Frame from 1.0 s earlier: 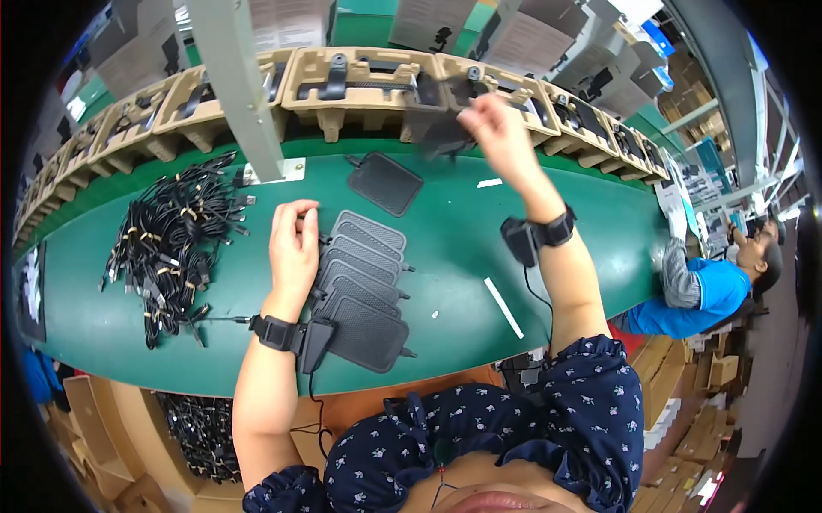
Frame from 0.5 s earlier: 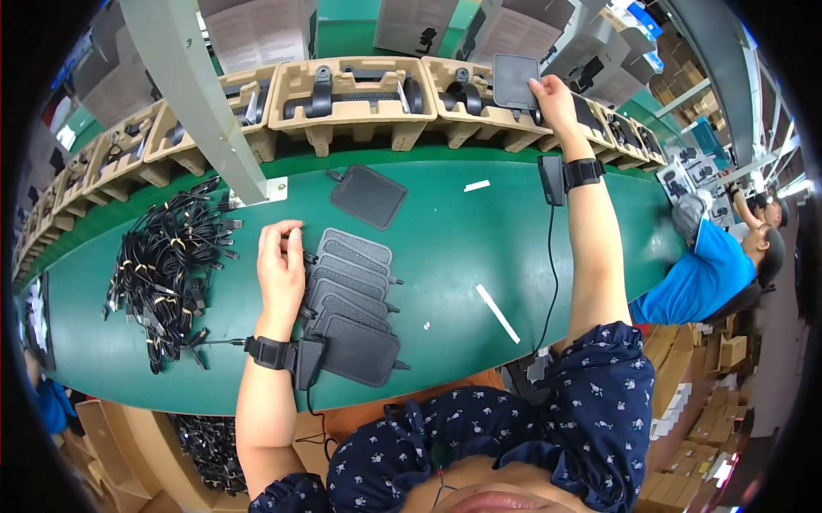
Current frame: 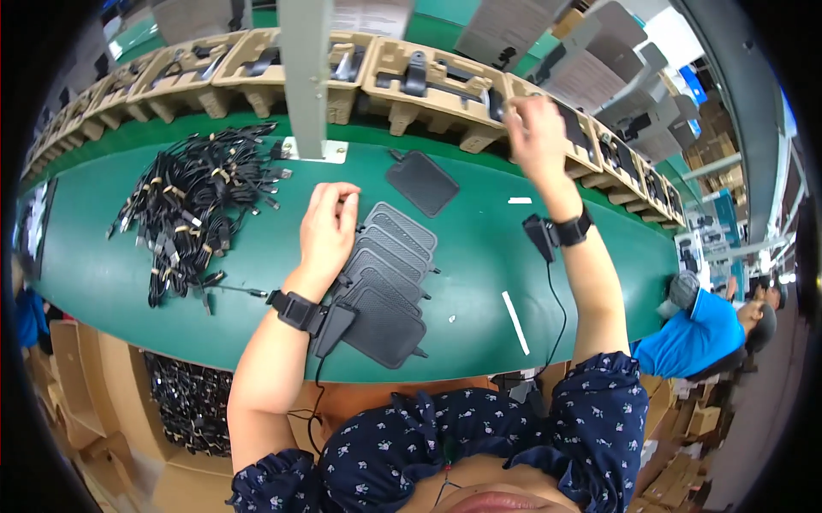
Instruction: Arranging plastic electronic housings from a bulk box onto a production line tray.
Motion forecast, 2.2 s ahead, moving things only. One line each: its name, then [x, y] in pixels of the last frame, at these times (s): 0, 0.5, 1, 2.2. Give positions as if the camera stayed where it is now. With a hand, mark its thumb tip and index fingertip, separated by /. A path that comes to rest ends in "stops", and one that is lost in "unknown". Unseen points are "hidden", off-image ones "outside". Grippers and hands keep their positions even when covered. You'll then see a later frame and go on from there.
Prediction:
flat black plastic housing: [423, 182] [418, 171] [512, 91] [450, 94]
right hand: [507, 127]/[513, 108] [443, 200]/[418, 166] [546, 72]/[539, 59] [293, 159]/[245, 162]

